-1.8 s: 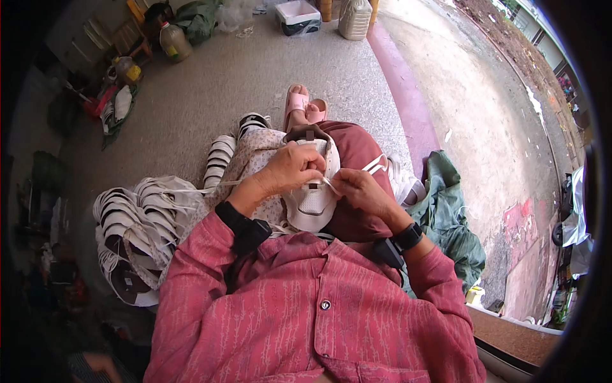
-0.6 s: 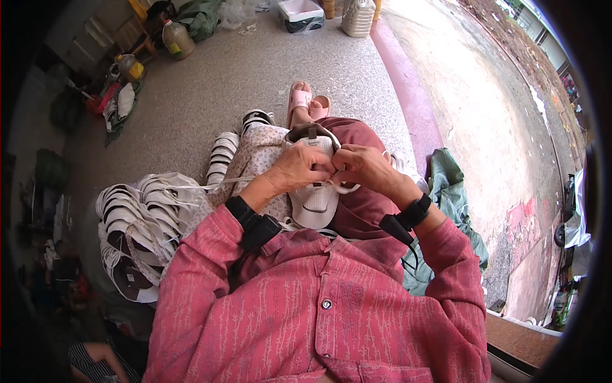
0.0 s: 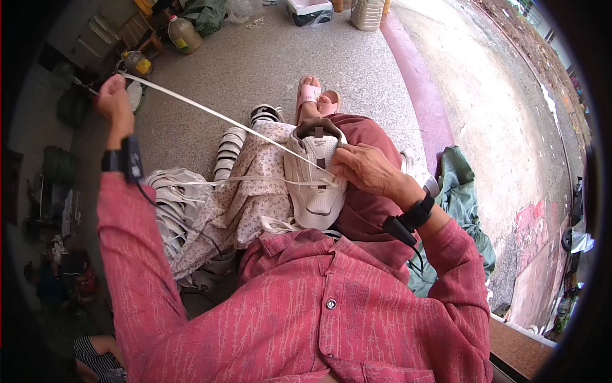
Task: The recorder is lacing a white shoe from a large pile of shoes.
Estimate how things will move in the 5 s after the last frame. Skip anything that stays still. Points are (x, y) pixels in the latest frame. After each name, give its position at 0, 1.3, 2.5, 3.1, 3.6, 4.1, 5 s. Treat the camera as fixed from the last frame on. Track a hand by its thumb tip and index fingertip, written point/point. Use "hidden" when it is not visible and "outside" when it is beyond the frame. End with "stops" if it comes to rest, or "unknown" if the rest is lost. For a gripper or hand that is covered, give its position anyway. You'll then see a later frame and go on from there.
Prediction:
white shoelace: (258, 137) (310, 180) (311, 182) (314, 155) (313, 178) (302, 185) (294, 189)
left hand: (129, 74)/(124, 72) (302, 181)/(306, 169) (332, 151)/(327, 143) (300, 118)/(309, 123) (268, 169)/(286, 172) (170, 222)/(200, 225) (261, 168)/(266, 174)
right hand: (340, 173)/(344, 165) (345, 154)/(348, 146) (346, 183)/(342, 172) (329, 172)/(327, 157) (369, 164)/(363, 159) (458, 198)/(461, 193) (319, 190)/(322, 184)

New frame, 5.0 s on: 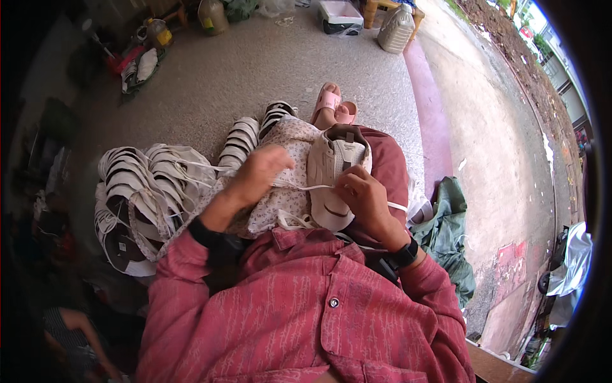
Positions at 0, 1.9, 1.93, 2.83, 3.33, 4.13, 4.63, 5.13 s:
white shoelace: (314, 188) (345, 189) (352, 192) (372, 178) (373, 185) (308, 180) (336, 183) (345, 186)
left hand: (286, 160)/(288, 167) (336, 195)/(329, 177) (337, 196)/(330, 178) (330, 186)/(329, 182) (350, 204)/(349, 199) (147, 145)/(154, 139) (270, 153)/(275, 158) (321, 176)/(317, 180)
right hand: (336, 192)/(340, 187) (365, 159)/(361, 156) (378, 149)/(374, 147) (517, 157)/(516, 155) (496, 168)/(493, 161) (414, 162)/(410, 162) (371, 189)/(367, 193) (367, 181)/(364, 188)

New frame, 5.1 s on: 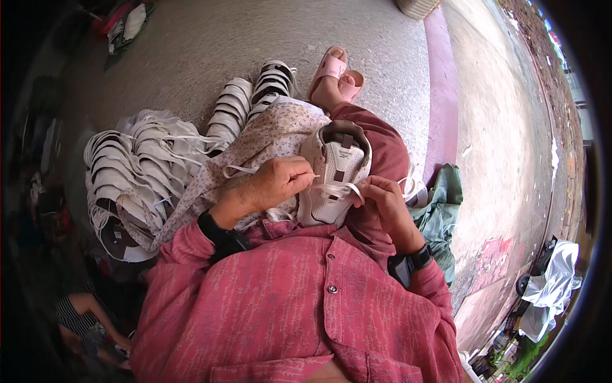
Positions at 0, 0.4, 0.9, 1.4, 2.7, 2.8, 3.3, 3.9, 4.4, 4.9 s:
white shoelace: (337, 189) (335, 192) (333, 191) (334, 194) (363, 178) (365, 180) (359, 189) (316, 130) (348, 168) (347, 167)
left hand: (311, 179)/(306, 179) (315, 180)/(307, 179) (320, 177)/(330, 159) (316, 185)/(317, 167) (327, 184)/(325, 180) (330, 178)/(328, 173) (348, 183)/(350, 176) (192, 18)/(194, 16) (316, 174)/(329, 160) (323, 183)/(322, 177)
right hand: (361, 184)/(356, 191) (359, 193)/(361, 174) (360, 188)/(359, 176) (333, 177)/(330, 171) (484, 138)/(481, 130) (434, 143)/(432, 131) (360, 192)/(361, 177) (367, 181)/(362, 173) (365, 186)/(363, 173) (353, 188)/(354, 183)

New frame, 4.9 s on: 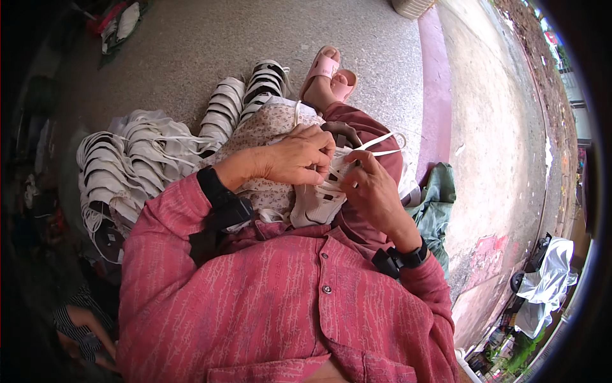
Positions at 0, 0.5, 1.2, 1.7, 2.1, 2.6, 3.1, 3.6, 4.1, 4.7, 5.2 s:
white shoelace: (341, 168) (335, 169) (342, 169) (342, 170) (339, 172) (336, 165) (338, 148) (344, 153) (363, 141) (348, 149) (363, 177)
left hand: (317, 184)/(315, 178) (308, 191)/(310, 187) (311, 194)/(319, 182) (315, 195)/(318, 182) (318, 193)/(316, 183) (315, 193)/(317, 183) (323, 176)/(322, 171) (326, 201)/(330, 137) (332, 201)/(323, 135) (330, 192)/(329, 142) (331, 173)/(323, 165)
right hand: (347, 189)/(348, 184) (343, 196)/(346, 189) (353, 188)/(356, 185) (351, 198)/(352, 186) (349, 194)/(352, 188) (345, 183)/(346, 177) (347, 156)/(350, 151) (346, 169)/(350, 153) (333, 173)/(336, 162) (345, 156)/(348, 153) (499, 207)/(499, 199)

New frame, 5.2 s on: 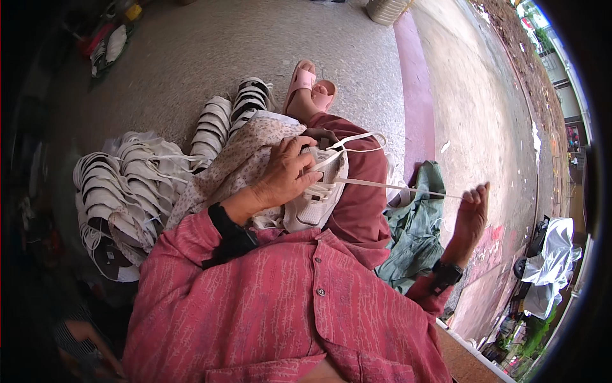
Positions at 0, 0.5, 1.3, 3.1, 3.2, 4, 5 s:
white shoelace: (349, 180) (345, 180) (337, 165) (334, 164) (334, 164) (330, 171) (318, 183)
left hand: (317, 177)/(308, 170) (310, 177)/(316, 145) (312, 180)/(322, 147) (312, 183)/(319, 147) (313, 183)/(321, 148) (312, 179)/(316, 147) (307, 178)/(321, 144)
right hand: (486, 191)/(484, 184) (425, 186)/(428, 176) (334, 195)/(332, 189) (333, 193)/(334, 188) (333, 193)/(335, 188) (338, 185)/(335, 175) (327, 131)/(323, 130)

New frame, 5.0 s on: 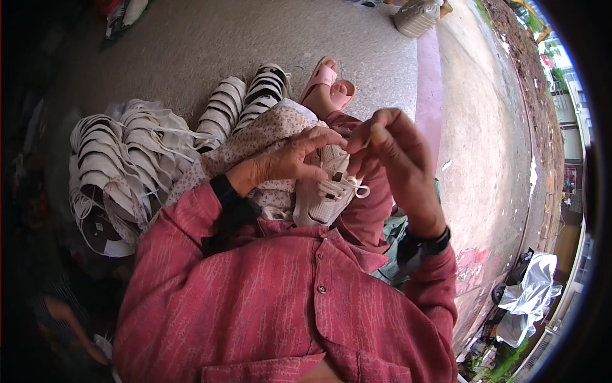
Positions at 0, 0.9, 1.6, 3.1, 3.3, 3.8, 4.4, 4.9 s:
white sneaker: (326, 180) (328, 178) (330, 180) (341, 176) (336, 179) (334, 181) (375, 182) (332, 179)
white shoelace: (349, 185) (326, 170) (344, 156) (363, 171) (366, 176) (365, 175) (338, 173) (318, 183)
left hand: (326, 176)/(345, 145) (270, 136)/(263, 131) (330, 172)/(327, 169) (340, 99)/(325, 104) (332, 166)/(329, 155) (323, 181)/(321, 173) (100, 131)/(114, 178) (200, 167)/(198, 181)
right hand: (368, 135)/(364, 133) (349, 187)/(351, 178) (341, 186)/(345, 179) (429, 175)/(426, 175) (481, 192)/(474, 189) (484, 187)/(477, 180) (420, 49)/(395, 33) (345, 159)/(350, 147)

